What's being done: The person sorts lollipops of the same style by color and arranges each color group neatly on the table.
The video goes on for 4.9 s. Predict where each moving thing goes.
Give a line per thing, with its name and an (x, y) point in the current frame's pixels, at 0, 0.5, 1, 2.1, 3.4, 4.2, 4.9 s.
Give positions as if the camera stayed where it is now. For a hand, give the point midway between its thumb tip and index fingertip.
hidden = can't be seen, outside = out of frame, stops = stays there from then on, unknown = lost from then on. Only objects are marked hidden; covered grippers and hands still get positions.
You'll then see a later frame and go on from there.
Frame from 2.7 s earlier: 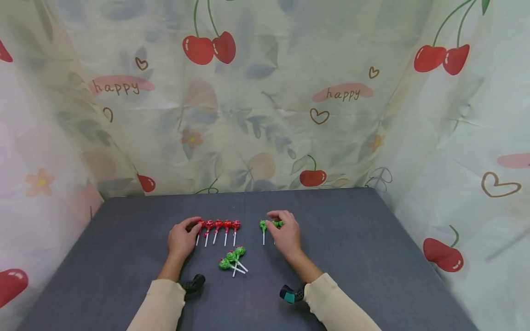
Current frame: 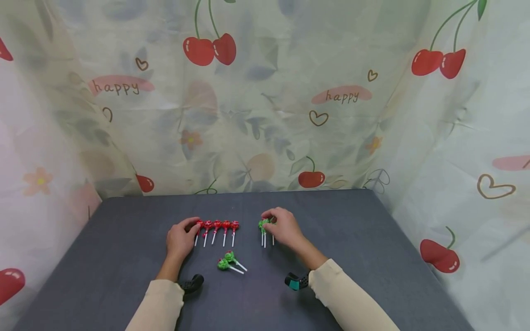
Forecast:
green lollipop: (265, 223) (281, 218) (288, 221) (291, 224) stops
right hand: (263, 220) (278, 213) (285, 215) (288, 219) (249, 230) (230, 251) (233, 252)

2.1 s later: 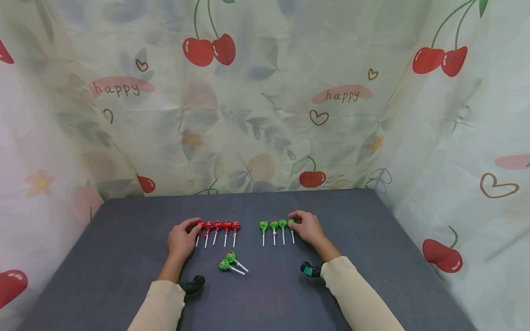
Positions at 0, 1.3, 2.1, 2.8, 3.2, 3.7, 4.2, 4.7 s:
green lollipop: (232, 258) (232, 258) (230, 258) (235, 257) (243, 247) (266, 221) (290, 209) (299, 215)
right hand: (288, 219) (249, 231) (230, 251) (234, 252) (242, 242) (265, 217) (288, 204) (297, 210)

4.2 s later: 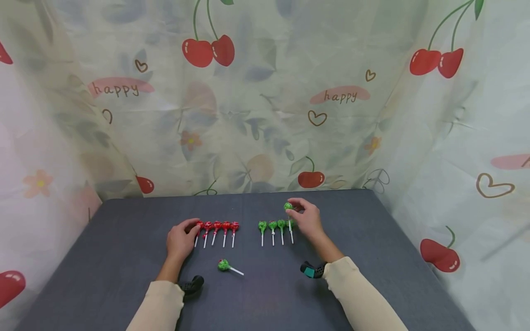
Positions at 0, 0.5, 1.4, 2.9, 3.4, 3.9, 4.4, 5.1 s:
green lollipop: (288, 209) (298, 215) (298, 223) stops
right hand: (287, 204) (296, 210) (296, 218) (295, 208) (271, 215) (240, 240) (225, 254) (224, 261)

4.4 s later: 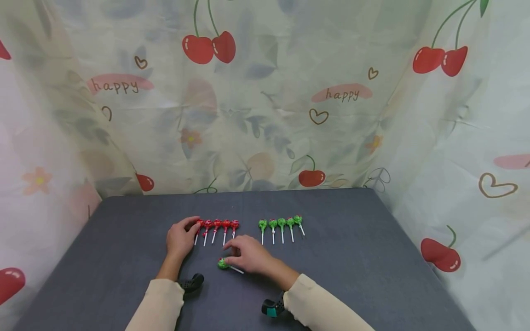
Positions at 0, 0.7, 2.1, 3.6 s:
green lollipop: (224, 264) (225, 262) (296, 208) hidden
right hand: (226, 252) (224, 260) (292, 205) unknown

